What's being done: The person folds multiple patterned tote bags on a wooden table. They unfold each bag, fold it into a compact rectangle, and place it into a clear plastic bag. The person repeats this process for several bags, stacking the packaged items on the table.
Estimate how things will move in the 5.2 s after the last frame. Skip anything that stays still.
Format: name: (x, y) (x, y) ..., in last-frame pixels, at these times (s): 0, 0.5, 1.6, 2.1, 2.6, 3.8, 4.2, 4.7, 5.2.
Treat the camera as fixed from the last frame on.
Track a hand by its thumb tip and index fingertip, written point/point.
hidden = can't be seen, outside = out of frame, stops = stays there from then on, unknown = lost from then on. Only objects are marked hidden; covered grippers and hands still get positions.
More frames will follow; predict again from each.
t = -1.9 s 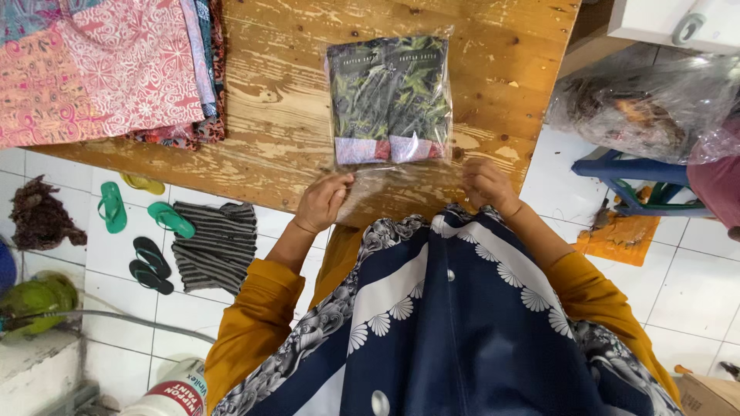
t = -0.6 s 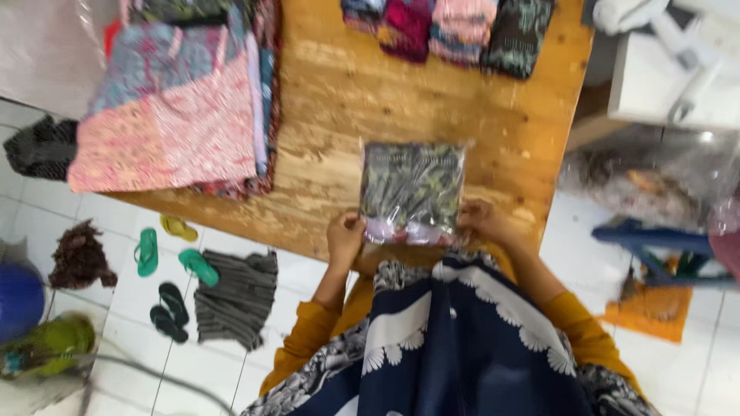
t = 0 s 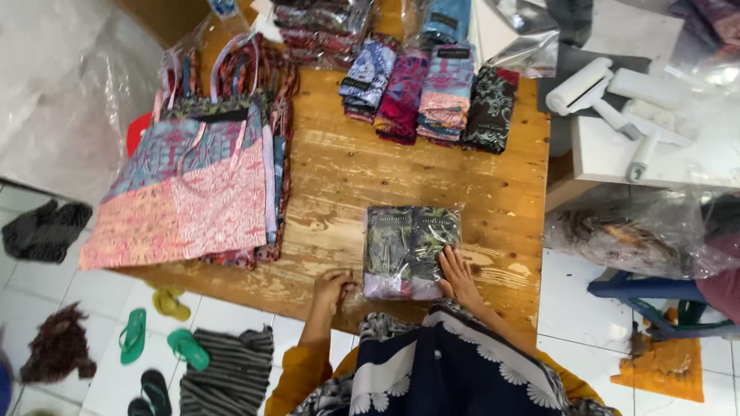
clear plastic packet of green patterned folded bags: (412, 252) (397, 246) (279, 209) (275, 179) (290, 194) (214, 36) (230, 41) stops
water bottle with blue cap: (225, 9) (225, 9) (225, 9) (225, 9) (198, 20) (68, 134) (86, 114) (165, 41) (179, 38)
left hand: (352, 268)/(356, 271) (369, 264)/(368, 264) (250, 219)/(258, 200) (237, 120)/(241, 112) (204, 24)/(170, 11) (95, 157)/(56, 145) (117, 135)/(86, 124) (184, 38)/(160, 36) (194, 44)/(179, 40)
right hand: (439, 277)/(440, 250) (432, 271)/(439, 243) (367, 192)/(358, 190) (328, 187)/(330, 183) (327, 202)/(334, 202) (260, 41)/(257, 43) (271, 64)/(286, 68) (305, 139)/(308, 126) (298, 136)/(301, 123)

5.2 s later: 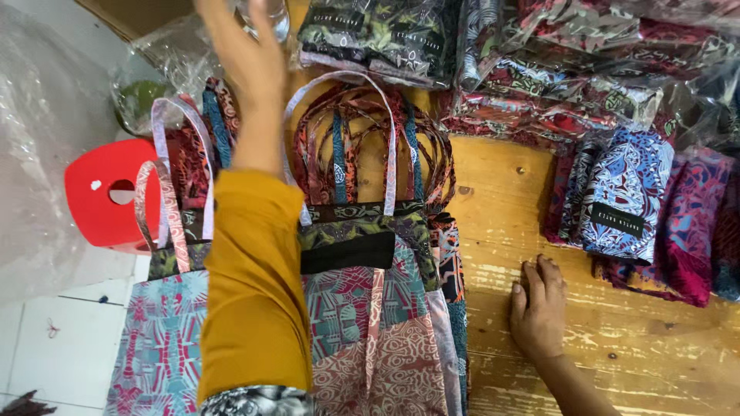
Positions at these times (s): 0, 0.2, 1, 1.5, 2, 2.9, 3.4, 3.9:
clear plastic packet of green patterned folded bags: (376, 35) (376, 35) (386, 34) (393, 33) (405, 12) (458, 72) (488, 107) hidden
water bottle with blue cap: (267, 17) outside outside outside outside hidden hidden hidden
pink and blue patchwork tote bag: (318, 347) (318, 347) (318, 347) (318, 347) (318, 347) (322, 315) (270, 315) (254, 285)
left hand: (258, 1)/outside (323, 14)/(276, 5) unknown
right hand: (517, 286)/(528, 264) (517, 287)/(528, 266) (522, 282)/(532, 259) (526, 284)/(537, 262) (520, 281)/(532, 261) (490, 336)/(497, 297) (431, 388)/(435, 356) outside

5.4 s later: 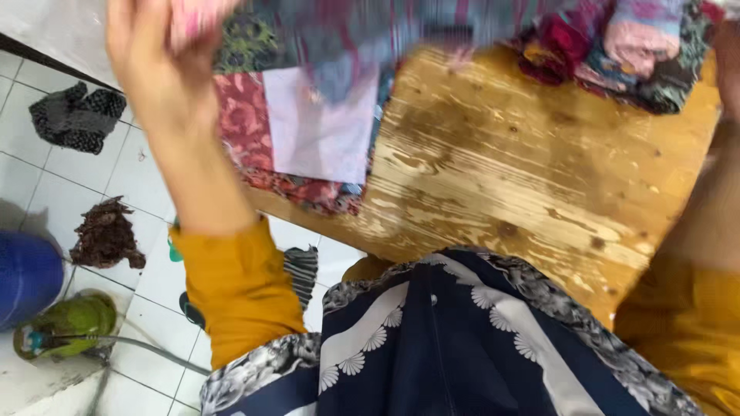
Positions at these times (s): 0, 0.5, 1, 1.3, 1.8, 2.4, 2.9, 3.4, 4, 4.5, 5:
pink and blue patchwork tote bag: (370, 29) (447, 217) (450, 226) (470, 200) (464, 189) (444, 188) (458, 192) (456, 184) (453, 189) (457, 192) (458, 193)
left hand: (164, 21)/outside (335, 264)/(335, 261) (372, 126)/(360, 105) (380, 103)/(377, 98) (421, 162)/(413, 136) (362, 254)/(380, 236) (363, 222)/(362, 213) (370, 160)/(371, 154) (396, 188)/(395, 165) (391, 186)/(382, 165) (371, 196)/(370, 187)
right hand: outside/(725, 11) (568, 272)/(567, 266) (530, 124)/(531, 117) (611, 110)/(613, 114) (528, 197)/(540, 167) (541, 301)/(526, 279) (594, 223)/(594, 211) (558, 143)/(563, 142) (542, 140)/(549, 119) (552, 134)/(550, 125) (540, 114)/(542, 112)

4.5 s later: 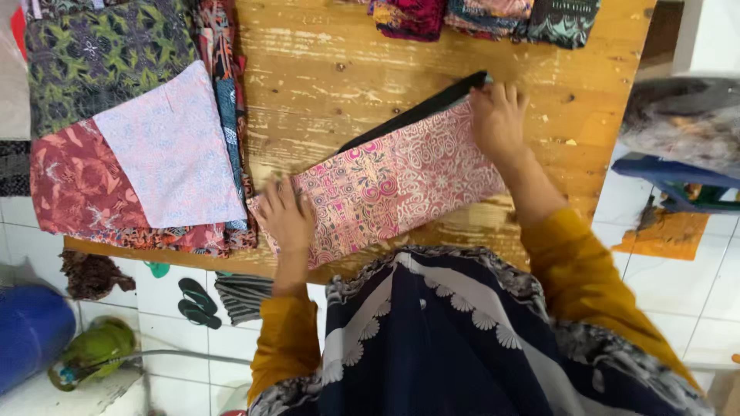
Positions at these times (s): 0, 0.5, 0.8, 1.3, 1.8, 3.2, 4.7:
pink and blue patchwork tote bag: (387, 183) (394, 182) (388, 189) (340, 167) (353, 147) (373, 160) (364, 170)
left hand: (308, 196)/(291, 176) (291, 208)/(288, 197) (300, 244)/(297, 242) (317, 263)/(319, 263) (354, 232)/(350, 236) (344, 145)/(320, 124) (394, 246)/(391, 248)
right hand: (476, 108)/(474, 96) (461, 84)/(463, 82) (409, 73)/(406, 54) (334, 114)/(323, 91) (406, 273)/(380, 250) (355, 140)/(342, 109) (451, 213)/(441, 198)

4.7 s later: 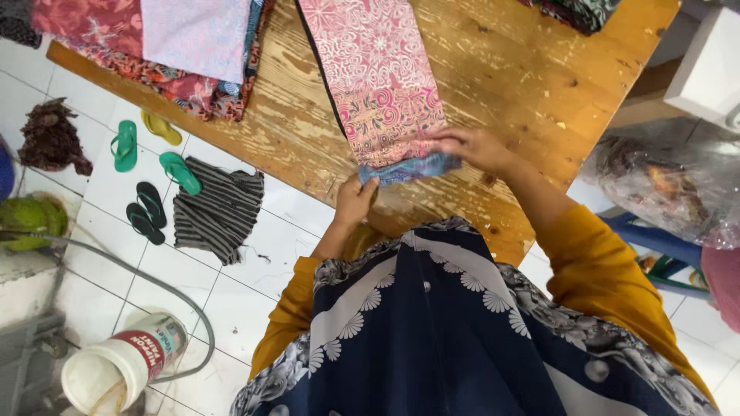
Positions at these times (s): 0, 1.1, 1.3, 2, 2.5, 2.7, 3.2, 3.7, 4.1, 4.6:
pink and blue patchwork tote bag: (376, 87) (380, 94) (386, 90) (391, 86) (397, 92) (395, 86) (396, 106) (405, 124) (403, 134) (405, 133)
left hand: (379, 177)/(376, 181) (381, 174)/(361, 144) (375, 186)/(374, 158) (379, 177)/(370, 162) (368, 153)/(357, 141) (368, 150)/(344, 123) (384, 157)/(394, 112) (387, 161)/(395, 97) (386, 158)/(347, 110) (378, 150)/(395, 116)
right hand: (443, 150)/(438, 137) (431, 159)/(412, 147) (434, 150)/(426, 147) (438, 148)/(444, 124) (431, 131)/(445, 103) (413, 158)/(410, 124) (422, 56)/(406, 17) (435, 93)/(418, 80) (447, 132)/(426, 118) (455, 90)/(436, 86)

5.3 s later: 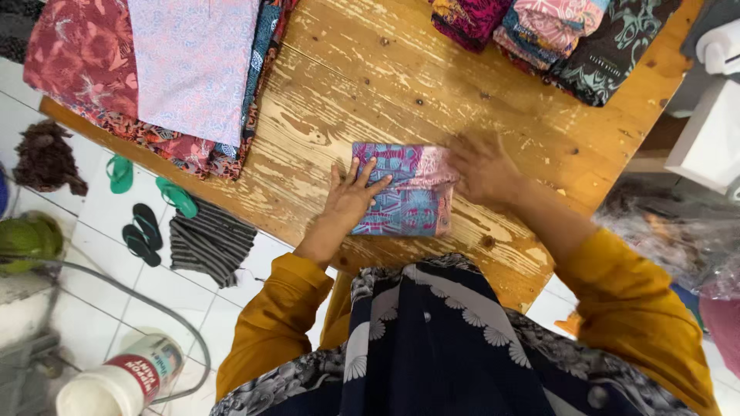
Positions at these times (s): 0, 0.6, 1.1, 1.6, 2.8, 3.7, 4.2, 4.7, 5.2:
pink and blue patchwork tote bag: (402, 190) (400, 191) (388, 209) (398, 217) (419, 215) (413, 224) (401, 225) (414, 239) (432, 199)
left hand: (370, 196)/(390, 174) (369, 200)/(381, 181) (370, 196)/(370, 207) (369, 217)/(366, 207) (379, 243)/(383, 242) (390, 235)/(380, 215) (390, 208)/(383, 202) (398, 223)/(402, 208) (405, 183)/(396, 172)
right hand: (455, 174)/(446, 161) (436, 183)/(433, 156) (426, 219)/(423, 206) (422, 247)/(416, 230) (443, 222)/(441, 207) (449, 227)/(420, 201) (412, 220)/(414, 191) (420, 247)/(417, 228) (433, 215)/(429, 207)

